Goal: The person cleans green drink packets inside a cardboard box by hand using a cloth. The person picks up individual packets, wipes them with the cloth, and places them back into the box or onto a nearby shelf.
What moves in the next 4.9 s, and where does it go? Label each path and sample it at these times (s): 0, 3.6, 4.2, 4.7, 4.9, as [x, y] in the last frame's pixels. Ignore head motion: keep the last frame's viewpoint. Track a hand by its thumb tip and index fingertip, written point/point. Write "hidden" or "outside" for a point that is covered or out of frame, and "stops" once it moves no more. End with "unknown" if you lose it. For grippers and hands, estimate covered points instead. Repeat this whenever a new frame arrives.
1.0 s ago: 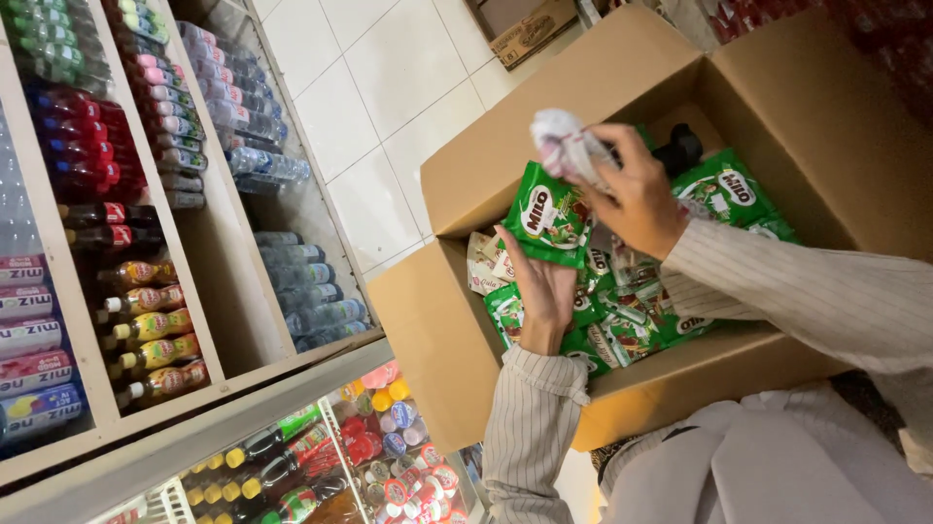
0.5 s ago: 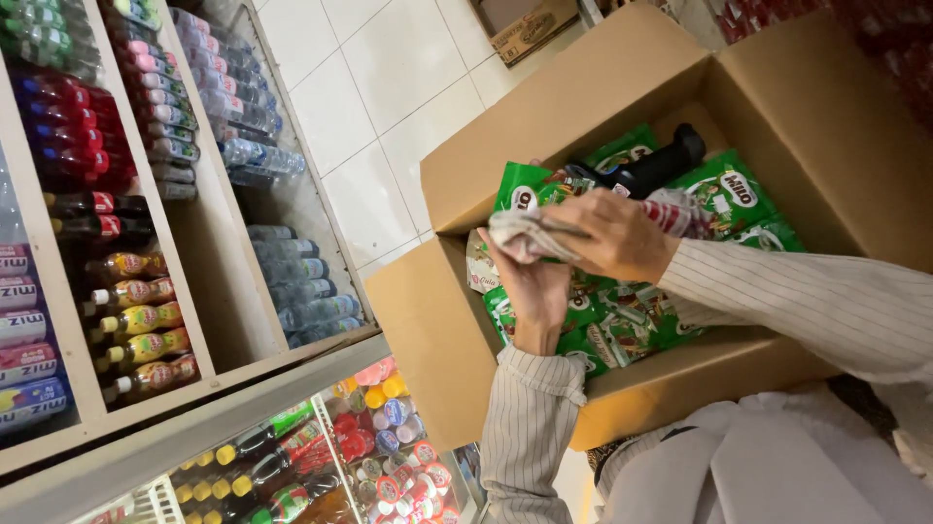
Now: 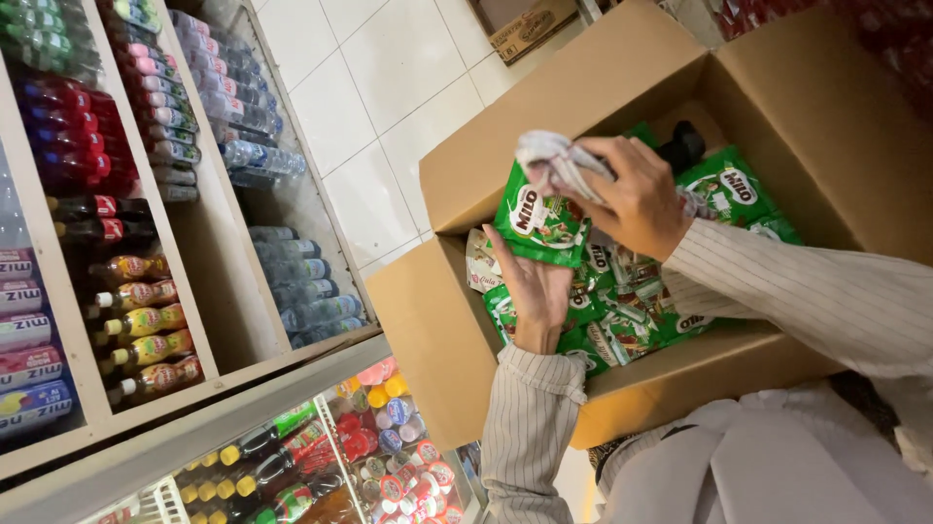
red and white checked cloth: [563, 163] [623, 227] [622, 227] [594, 216] [562, 224]
green Milo packet: [542, 218] hidden outside hidden hidden
left hand: [485, 230]/[525, 186] [530, 222]/[578, 199] [531, 222]/[579, 198] [518, 217]/[528, 180] [508, 213]/[475, 176]

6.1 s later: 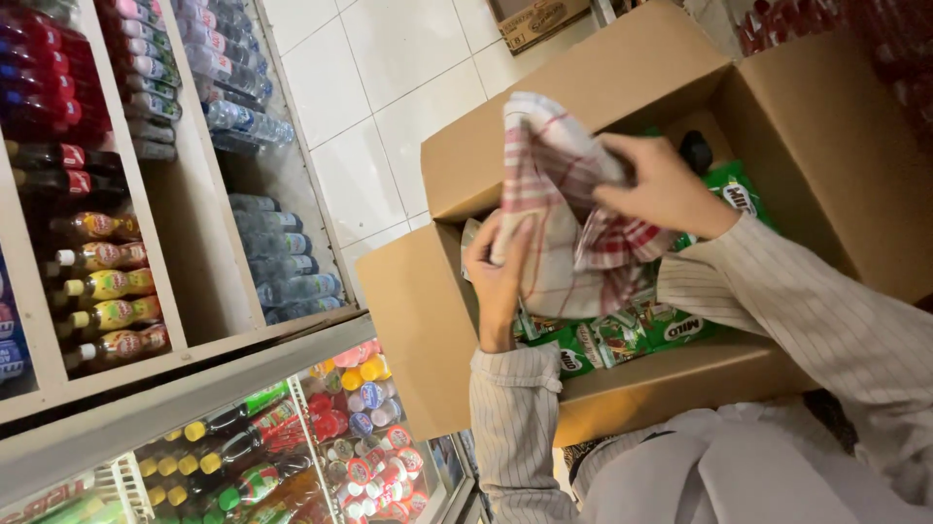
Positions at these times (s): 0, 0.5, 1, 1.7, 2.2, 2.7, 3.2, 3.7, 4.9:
red and white checked cloth: [569, 211] [597, 213] [579, 162] [604, 226] [659, 177] [599, 228] [651, 249] [610, 197] [715, 114]
left hand: [533, 226]/[526, 220] [458, 226]/[515, 198] [486, 238]/[475, 220] [486, 229]/[482, 208] [509, 219]/[489, 190] [528, 228]/[555, 200] [587, 290]/[600, 255] [510, 221]/[535, 207] [549, 231]/[533, 227]
right hand: [592, 208]/[590, 148] [648, 194]/[618, 145] [653, 153]/[636, 124] [676, 169]/[642, 128] [706, 129]/[701, 132] [644, 298]/[623, 288] [624, 206]/[591, 189] [634, 219]/[619, 195] [809, 157]/[753, 24]

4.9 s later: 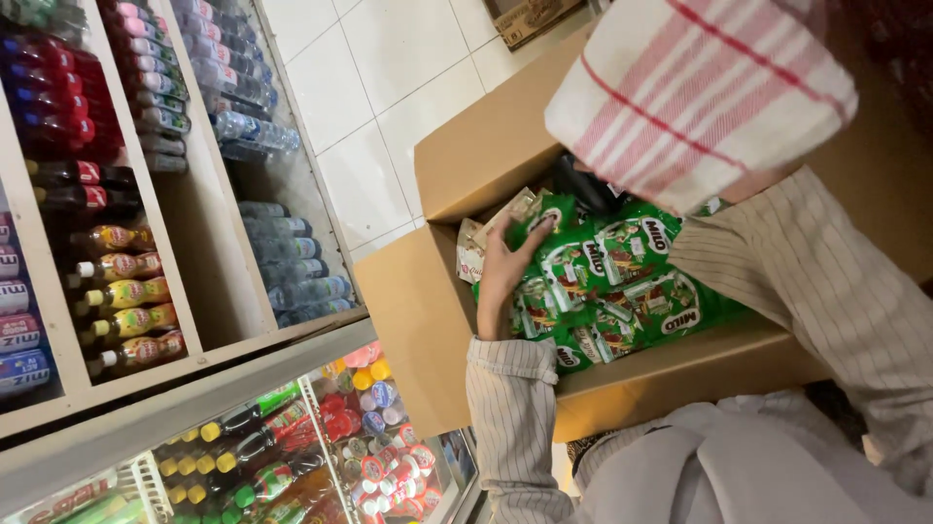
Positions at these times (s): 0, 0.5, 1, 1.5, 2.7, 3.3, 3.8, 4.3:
red and white checked cloth: [697, 99] [663, 97] [541, 212] [623, 131] [563, 200] [637, 120] [612, 164] [575, 240]
green Milo packet: [542, 227] [488, 202] [509, 188] [589, 223] [525, 179] [570, 219] [537, 192] [509, 205]
left hand: [544, 224]/[528, 221] [458, 211]/[472, 177] [505, 226]/[528, 181] [574, 227]/[601, 203] [493, 232]/[531, 190] [538, 214]/[566, 181] [487, 207]/[490, 169] [468, 212]/[528, 160]
right hand: [794, 140]/[733, 2] [653, 144]/[722, 88] [537, 268]/[504, 226] [612, 144]/[608, 107] [544, 249]/[516, 205] [647, 89]/[622, 87] [578, 194]/[571, 161] [569, 247]/[544, 245]

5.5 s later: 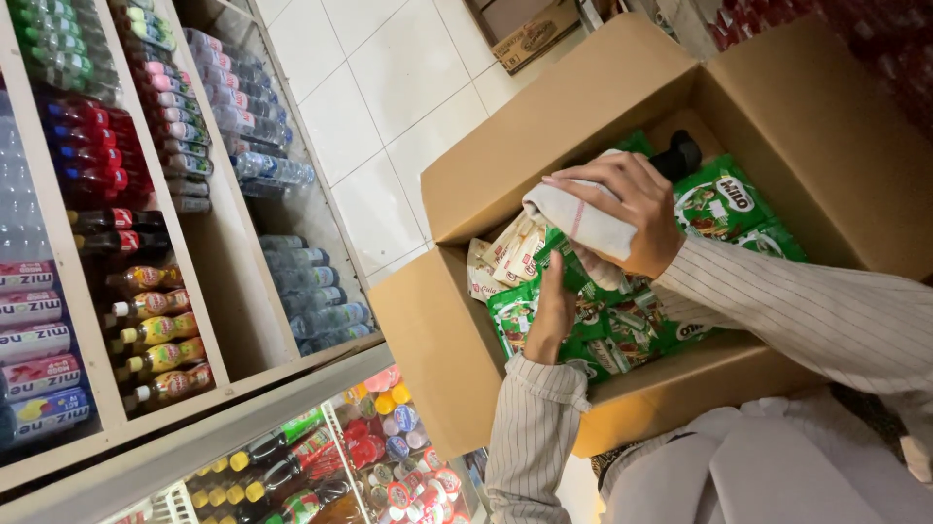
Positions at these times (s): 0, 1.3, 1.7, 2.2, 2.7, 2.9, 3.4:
red and white checked cloth: [586, 221] [581, 199] [615, 167] [552, 234] [596, 188] [620, 164] [583, 282]
green Milo packet: [557, 250] [552, 244] [546, 227] [513, 210] [550, 237] [522, 244] [493, 246]
left hand: [553, 252]/[579, 230] [553, 242]/[576, 218] [510, 228]/[534, 199] [466, 252]/[496, 204] [528, 233]/[550, 203] [487, 242]/[510, 205] [448, 250]/[457, 225]
right hand: [559, 232]/[553, 179] [557, 225]/[548, 172] [590, 179]/[591, 133] [549, 281]/[507, 247] [568, 193]/[564, 157] [604, 155]/[599, 127] [558, 290]/[537, 240]

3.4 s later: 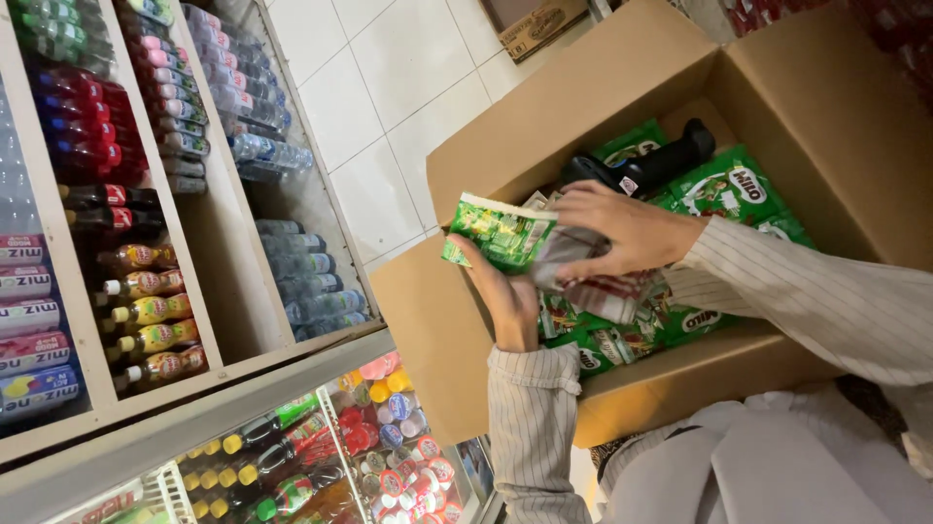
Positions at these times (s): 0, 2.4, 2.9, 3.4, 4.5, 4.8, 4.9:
red and white checked cloth: [590, 274] [675, 263] [674, 262] [653, 239] [600, 191] [611, 156] [603, 153]
left hand: [452, 240]/[461, 213] [675, 236]/[667, 208] [674, 235]/[663, 208] [636, 201]/[621, 190] [475, 212]/[554, 183] [457, 225]/[532, 180] [489, 217]/[526, 183]

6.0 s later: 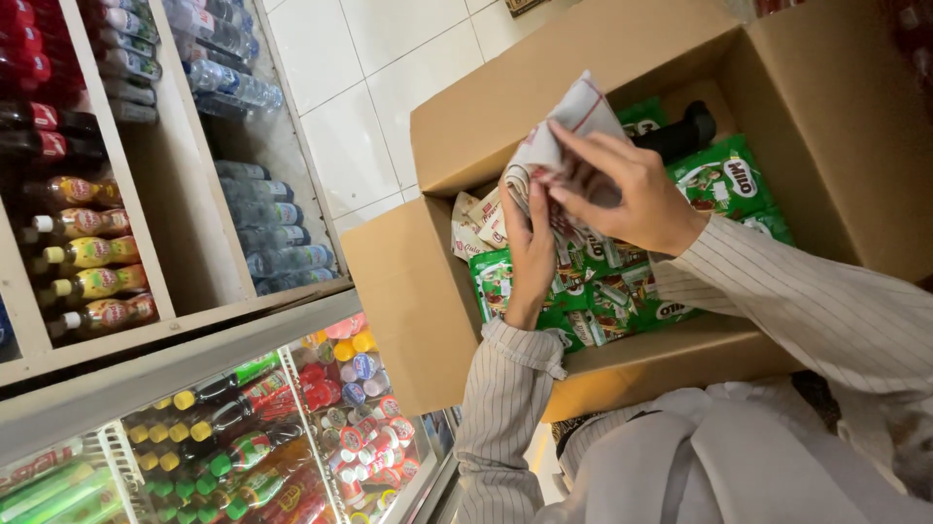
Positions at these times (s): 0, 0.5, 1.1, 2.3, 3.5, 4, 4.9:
red and white checked cloth: [566, 146] [536, 153] [605, 142] [669, 92] [700, 66] [561, 193] [640, 109]
green Milo packet: hidden hidden hidden [587, 204] [522, 198] [528, 140] [545, 178]
left hand: [534, 185]/[523, 151] [515, 197]/[490, 176] [625, 231]/[610, 181] [670, 286]/[643, 219] [530, 187]/[527, 163] [494, 194]/[527, 144] [486, 182]/[522, 119]
right hand: [562, 192]/[555, 119] [607, 130]/[609, 105] [625, 150]/[601, 125] [701, 75]/[667, 57] [726, 56]/[709, 28] [536, 260]/[516, 197] [615, 153]/[625, 76]

